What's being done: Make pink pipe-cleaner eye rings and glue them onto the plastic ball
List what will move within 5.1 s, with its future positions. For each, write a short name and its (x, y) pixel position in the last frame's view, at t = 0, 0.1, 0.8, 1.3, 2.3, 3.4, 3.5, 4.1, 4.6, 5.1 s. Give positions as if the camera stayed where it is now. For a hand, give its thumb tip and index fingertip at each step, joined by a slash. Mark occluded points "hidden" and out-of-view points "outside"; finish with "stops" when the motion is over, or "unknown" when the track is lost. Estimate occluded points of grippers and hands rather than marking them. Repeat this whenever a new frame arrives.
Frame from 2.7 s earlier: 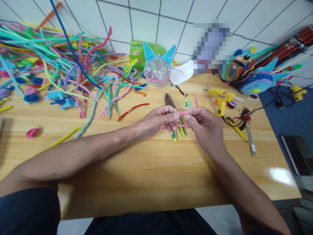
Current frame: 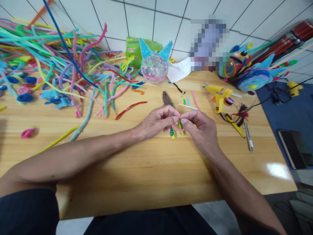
left hand: (182, 120)/(178, 119) (183, 120)/(177, 120) (184, 121)/(178, 122) (183, 121)/(177, 123) (184, 122)/(178, 123) (185, 126)/(176, 122) (186, 125)/(176, 122) (186, 124)/(178, 123) (186, 124)/(178, 124) (185, 127)/(179, 125)

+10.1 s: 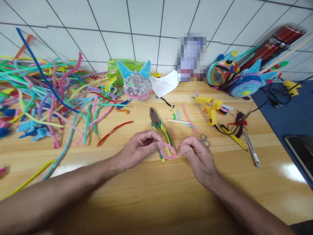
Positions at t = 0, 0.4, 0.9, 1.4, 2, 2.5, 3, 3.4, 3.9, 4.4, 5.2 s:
pink pipe-cleaner ring: (168, 151) (167, 152) (169, 151) (170, 154) (174, 140) (176, 145) (173, 141) (167, 154) (167, 154) (173, 152) (174, 154)
left hand: (166, 144)/(163, 148) (167, 144)/(163, 148) (167, 147)/(165, 149) (169, 150)/(165, 150) (168, 146)/(161, 149) (170, 157)/(164, 156) (166, 149)/(159, 151) (168, 160)/(159, 158) (168, 159)/(160, 159) (168, 158)/(161, 158) (172, 163)/(160, 160)
right hand: (181, 143)/(181, 153) (180, 144)/(180, 153) (171, 149)/(172, 154) (170, 149)/(175, 157) (168, 148)/(170, 146) (167, 154)/(166, 156) (173, 149)/(174, 138) (169, 150)/(165, 150) (170, 150)/(167, 153) (173, 146)/(171, 149) (171, 147)/(171, 153)

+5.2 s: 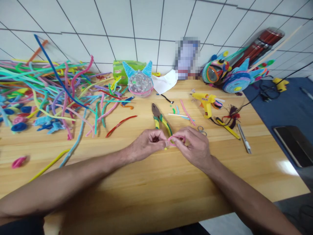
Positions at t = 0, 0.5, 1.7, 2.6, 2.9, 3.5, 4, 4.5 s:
pink pipe-cleaner ring: (175, 140) (174, 140) (175, 134) (175, 130) (176, 132) stops
left hand: (174, 146)/(163, 147) (174, 146)/(164, 147) (170, 140)/(164, 143) (169, 136)/(163, 140) stops
right hand: (173, 135)/(172, 140) (174, 135)/(172, 138) (178, 128)/(184, 136) (173, 136)/(174, 123) (172, 140)/(171, 124) (172, 139)/(171, 126) (171, 141)/(174, 118) (169, 142)/(172, 121)

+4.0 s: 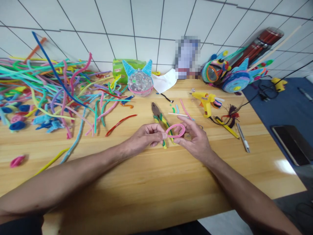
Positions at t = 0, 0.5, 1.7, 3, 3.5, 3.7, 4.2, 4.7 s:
left hand: (169, 137)/(163, 139) (169, 138)/(164, 138) (173, 143)/(169, 140) (172, 139)/(164, 142) (171, 140)/(162, 142) (170, 135)/(166, 141) (173, 143)/(165, 143) (173, 138)/(169, 138)
right hand: (171, 140)/(174, 117) (169, 141)/(172, 120) (175, 134)/(173, 123) stops

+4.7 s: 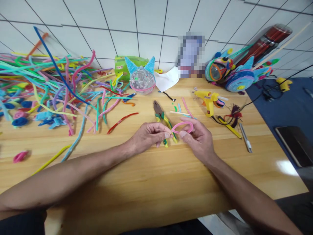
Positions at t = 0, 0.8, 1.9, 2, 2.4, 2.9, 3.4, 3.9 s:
left hand: (175, 137)/(171, 137) (173, 134)/(167, 134) (168, 136)/(167, 135) (168, 135)/(166, 135) (167, 136)/(167, 134) (167, 136)/(167, 134) (168, 134)/(167, 135) (173, 132)/(163, 132)

